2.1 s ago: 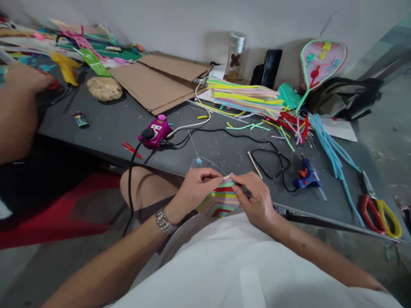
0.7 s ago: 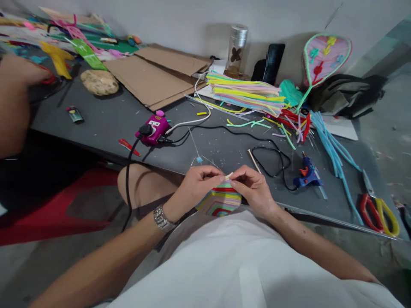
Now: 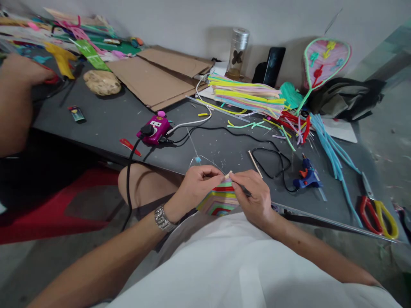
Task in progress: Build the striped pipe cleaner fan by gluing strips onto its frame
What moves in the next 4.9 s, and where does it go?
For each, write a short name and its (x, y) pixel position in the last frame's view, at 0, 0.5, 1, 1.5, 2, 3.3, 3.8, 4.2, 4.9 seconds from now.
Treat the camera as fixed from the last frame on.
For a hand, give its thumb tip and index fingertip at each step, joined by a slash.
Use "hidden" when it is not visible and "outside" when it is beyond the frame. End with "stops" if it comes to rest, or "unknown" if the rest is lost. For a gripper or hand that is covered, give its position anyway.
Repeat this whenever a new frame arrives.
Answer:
striped pipe cleaner fan on wire frame: (222, 197) (223, 198) (224, 197) (217, 190) (213, 149) (205, 152) (205, 150) stops
left hand: (224, 177)/(224, 183) (228, 178)/(226, 184) (228, 178)/(227, 184) (212, 174)/(217, 167) (166, 175)/(177, 171) (185, 169)/(190, 167) (194, 168)/(198, 169) (195, 170)/(200, 168) (202, 174)/(207, 175)
right hand: (235, 184)/(226, 179) (230, 182)/(228, 180) (231, 184)/(230, 180) (228, 179)/(227, 174) (244, 160)/(238, 159) (220, 156)/(218, 157) (205, 171)/(205, 177) (209, 170)/(205, 173) (326, 184)/(327, 188)

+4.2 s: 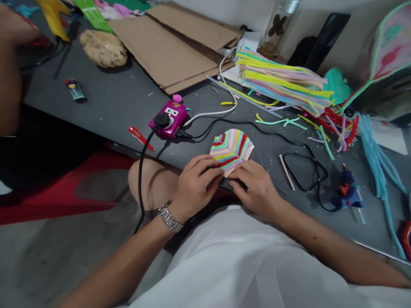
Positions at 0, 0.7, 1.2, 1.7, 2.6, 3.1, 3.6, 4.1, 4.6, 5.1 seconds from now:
striped pipe cleaner fan on wire frame: (232, 151) (234, 150) (239, 151) (239, 153) (241, 149) (241, 149) (240, 149) (239, 148) (237, 155) (237, 155)
blue hot glue gun: (347, 191) (347, 191) (348, 192) (384, 189) (251, 169) (248, 167) (250, 167) (252, 164) (261, 184) (255, 185)
left hand: (219, 175)/(225, 173) (226, 180)/(231, 181) (230, 180)/(231, 180) (229, 177)/(228, 181) (227, 183)/(228, 180) (223, 182)/(227, 183) (218, 179)/(227, 178) (223, 179)/(225, 177) (218, 179)/(225, 177) (218, 178)/(223, 177)
right hand: (236, 178)/(231, 181) (374, 207)/(373, 211) (345, 186)/(342, 207) (365, 194)/(363, 195) (243, 183)/(242, 173) (243, 180)/(241, 171) (243, 181)/(239, 173) (244, 178)/(240, 172) (260, 193)/(258, 193) (256, 196)/(255, 197)

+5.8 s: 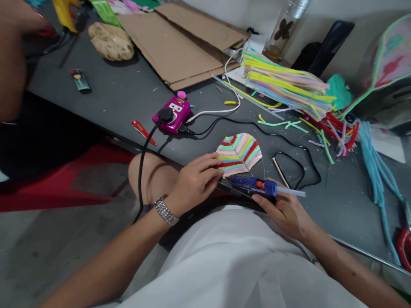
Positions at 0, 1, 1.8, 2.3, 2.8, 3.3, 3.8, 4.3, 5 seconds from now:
striped pipe cleaner fan on wire frame: (238, 154) (238, 154) (247, 147) (242, 166) (237, 167) stops
blue hot glue gun: (254, 185) (255, 186) (276, 148) (297, 170) (277, 189) (272, 184) (272, 183) (272, 183) (367, 182)
left hand: (219, 175)/(224, 174) (219, 175)/(224, 174) (251, 167)/(249, 168) (257, 156)/(259, 158) (261, 154)/(258, 159) (261, 154)/(259, 158) (260, 154)/(259, 158) (259, 154)/(259, 158) (257, 160)/(259, 155)
right hand: (256, 195)/(254, 196) (256, 197)/(259, 201) (268, 158)/(269, 156) (286, 179)/(287, 175) (281, 194)/(280, 191) (281, 189)/(280, 192) (279, 188)/(281, 194) (279, 187)/(281, 194) (356, 184)/(342, 185)

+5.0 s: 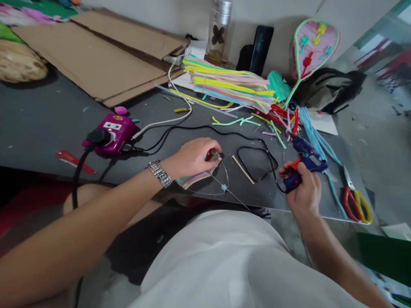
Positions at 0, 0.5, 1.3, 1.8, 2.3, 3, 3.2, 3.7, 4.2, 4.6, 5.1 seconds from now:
striped pipe cleaner fan on wire frame: (200, 173) (205, 166) (197, 161) (200, 159) (198, 158) stops
blue hot glue gun: (306, 159) (299, 175) stops
short beige stick: (243, 169) (243, 169) (237, 173) (230, 181) (227, 165) (235, 164) (233, 194) (225, 183) (221, 183) (219, 190) (212, 202)
left hand: (217, 161)/(219, 156) (218, 163)/(216, 158) (186, 182)/(192, 177) (189, 180)/(208, 174) (193, 180)/(209, 174) (200, 181)/(208, 177) (200, 181)/(208, 177) (200, 180)/(208, 177) (199, 180)/(208, 179) stops
right hand: (298, 163)/(291, 167) (307, 181)/(301, 184) (231, 169)/(235, 166) (225, 179)/(231, 178) (223, 162)/(227, 162) (232, 169)/(236, 154) (230, 191)/(228, 187) (222, 186)/(215, 184) (219, 185)/(211, 183) (218, 192)/(207, 190) (212, 199)/(202, 199)

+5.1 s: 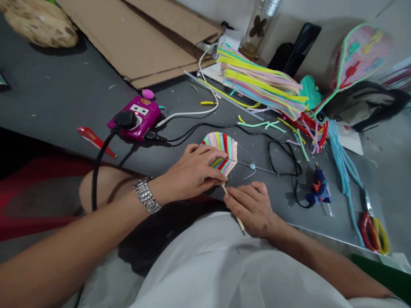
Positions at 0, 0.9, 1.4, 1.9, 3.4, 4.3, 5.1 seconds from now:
striped pipe cleaner fan on wire frame: (221, 154) (221, 154) (221, 155) (221, 154) (223, 160) (225, 160) (224, 165)
short beige stick: (233, 208) (241, 194) (250, 176) (240, 184) (247, 128) (247, 128) (255, 148)
left hand: (220, 180)/(226, 182) (221, 181)/(225, 182) (220, 179)/(225, 182) (220, 180)/(225, 181) (229, 167)/(237, 159) (230, 167)/(239, 159) (233, 156)/(238, 147)
right hand: (233, 205)/(222, 202) (237, 193)/(228, 193) (244, 176)/(237, 181) (237, 185)/(231, 187) (243, 126)/(244, 134) (240, 126)/(243, 133) (252, 146)/(244, 147)

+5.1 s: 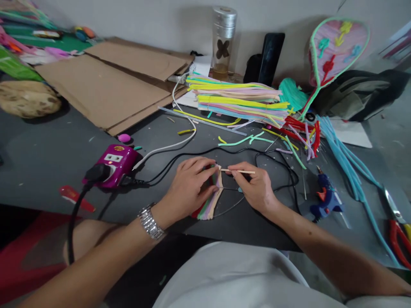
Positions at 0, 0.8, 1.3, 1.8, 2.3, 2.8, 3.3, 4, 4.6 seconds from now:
short beige stick: (238, 171) (233, 175) (228, 174) (228, 174) (228, 174) (229, 175) (232, 170) (233, 158) (224, 163)
right hand: (233, 170)/(226, 172) (236, 181)/(234, 183) (234, 177)/(233, 182) (233, 176)/(232, 181) (233, 176)/(231, 180) (236, 179)/(236, 180) (237, 175)/(237, 178) (229, 157)/(233, 161) (224, 164)/(223, 170)

